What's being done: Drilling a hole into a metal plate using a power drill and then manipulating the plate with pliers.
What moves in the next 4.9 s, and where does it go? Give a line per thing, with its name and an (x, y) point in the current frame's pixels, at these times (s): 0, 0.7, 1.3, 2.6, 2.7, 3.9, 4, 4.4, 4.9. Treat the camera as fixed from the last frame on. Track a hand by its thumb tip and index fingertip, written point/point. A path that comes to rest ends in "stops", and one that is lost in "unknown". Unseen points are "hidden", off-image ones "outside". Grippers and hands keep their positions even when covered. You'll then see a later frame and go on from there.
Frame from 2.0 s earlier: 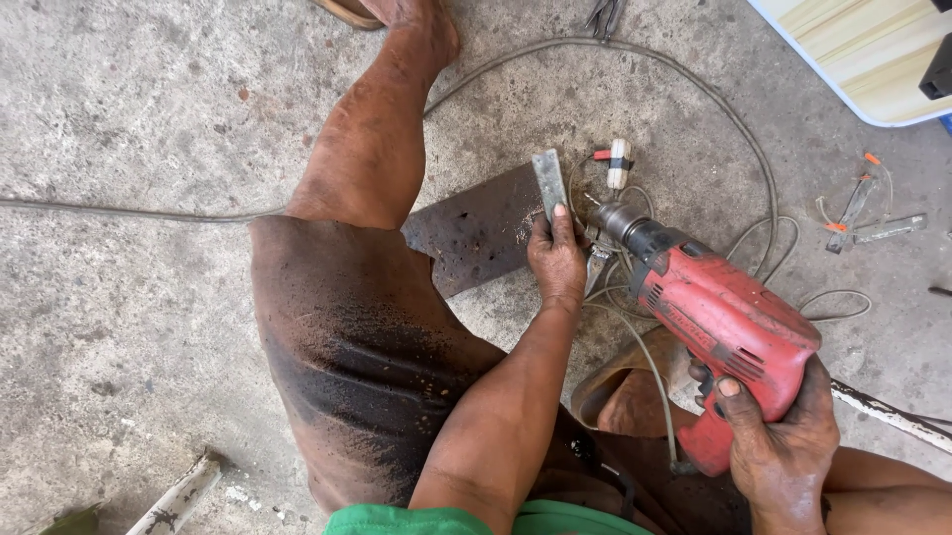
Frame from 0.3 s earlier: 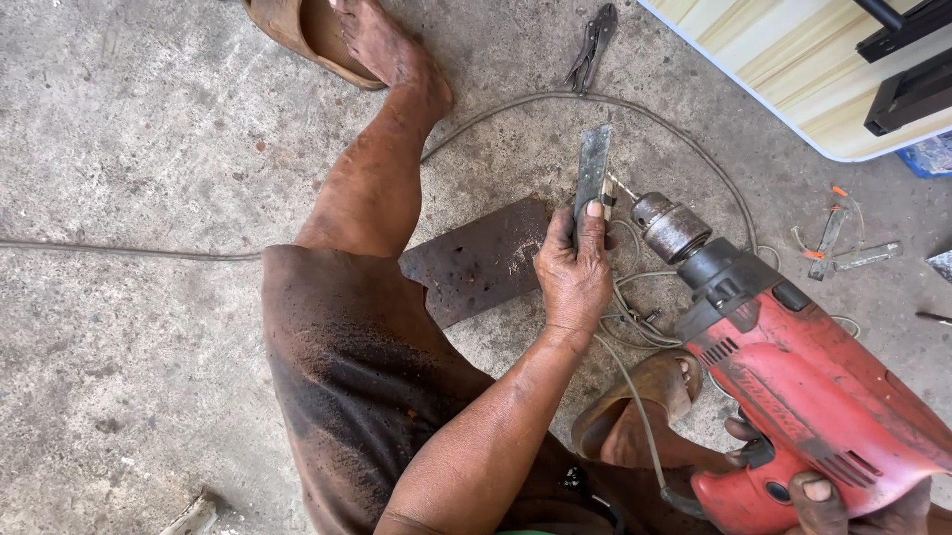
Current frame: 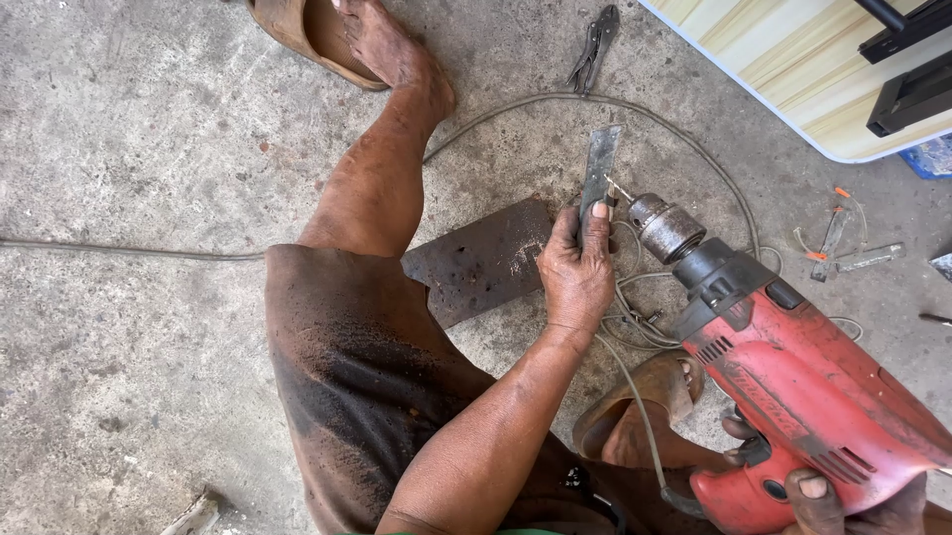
red power drill: hidden (695, 331) (604, 286) (578, 285) (580, 285) (583, 280) stops
flat metal strip with drilled holes: (597, 178) (563, 232) (531, 270) stops
left hand: (602, 205)/(609, 226) (568, 254)/(576, 266) (533, 285)/(544, 295) stops

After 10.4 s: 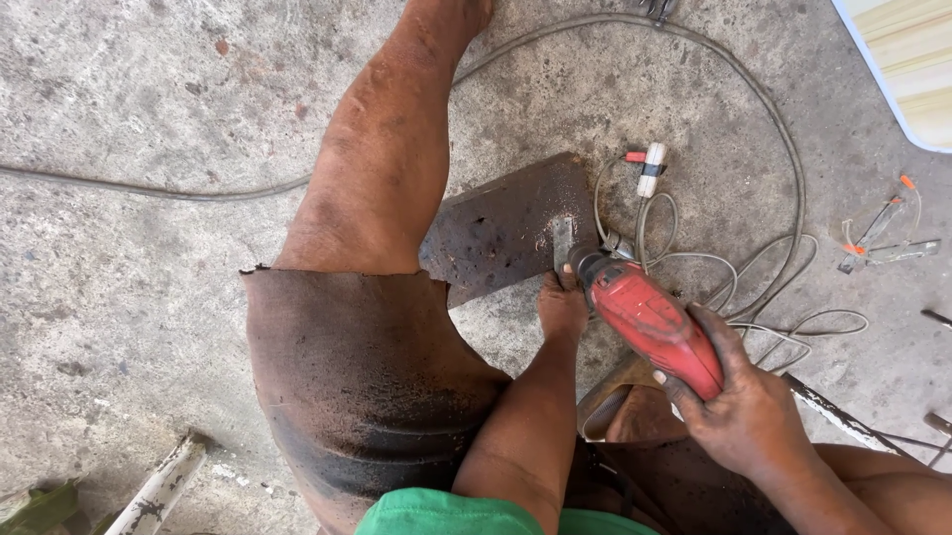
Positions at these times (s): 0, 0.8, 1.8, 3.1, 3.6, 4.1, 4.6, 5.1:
red power drill: (652, 320) (687, 331) (657, 333) (628, 324) stops
right hand: (678, 393)/(705, 309) (702, 399)/(753, 338) (672, 397)/(722, 333) (646, 389)/(680, 313) stops

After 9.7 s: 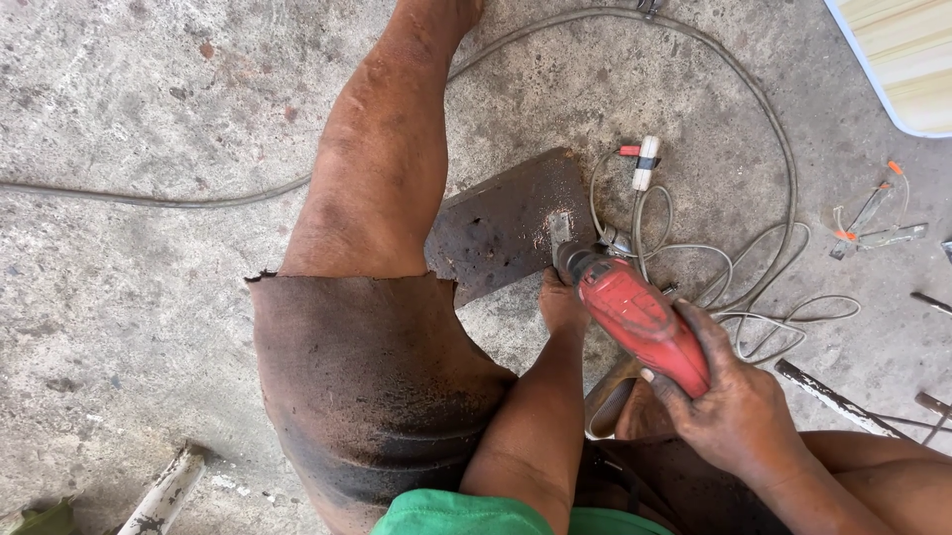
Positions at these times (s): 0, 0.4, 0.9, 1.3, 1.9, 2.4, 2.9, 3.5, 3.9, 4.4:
red power drill: (638, 317) (638, 316) (640, 314) (643, 312) outside outside (747, 479) (732, 502) (718, 469) (666, 442)
flat metal strip with drilled holes: (559, 235) (559, 234) (561, 237) (560, 232) (622, 200) (597, 302) (619, 310) (931, 491) (921, 473) (756, 381)
left hand: (571, 272)/(572, 275) (574, 274)/(571, 274) (574, 276)/(573, 271) (568, 271)/(572, 269) (619, 222)/(619, 237) (587, 312)/(596, 332) (613, 340)/(606, 337) (888, 532)/(924, 502) (886, 505)/(899, 476) (753, 408)/(751, 380)
right hand: (662, 382)/(691, 302) (663, 383)/(688, 303) (660, 380)/(687, 300) (663, 379)/(698, 299) outside outside (750, 505)/(741, 485) (719, 490)/(713, 473) (709, 492)/(704, 472) (622, 451)/(637, 435)

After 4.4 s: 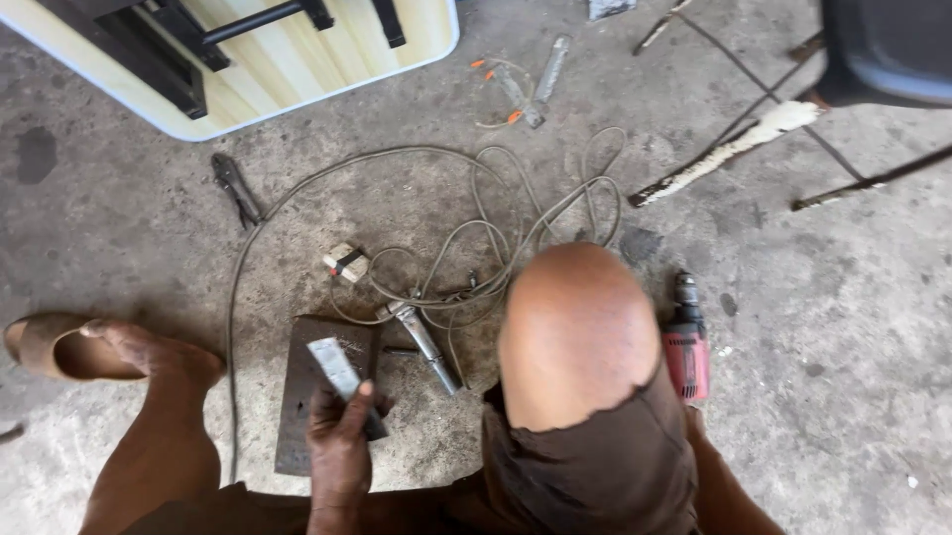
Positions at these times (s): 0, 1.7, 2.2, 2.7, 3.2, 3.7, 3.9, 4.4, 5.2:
flat metal strip with drilled holes: (344, 383) (345, 327) (323, 358) (317, 356) (331, 380) (378, 406) (386, 405) (311, 366) (324, 369)
flat gray metal strip: (519, 97) hidden (299, 341) (286, 372) (307, 391) (324, 427) (334, 426) (291, 376) (272, 394)
left hand: (367, 394)/(360, 378) (316, 320)/(353, 285) (283, 358)/(298, 314) (307, 365)/(264, 326) (325, 383)/(287, 316) (367, 414)/(357, 321) (379, 408)/(360, 324) (295, 360)/(288, 342) (311, 405)/(293, 353)

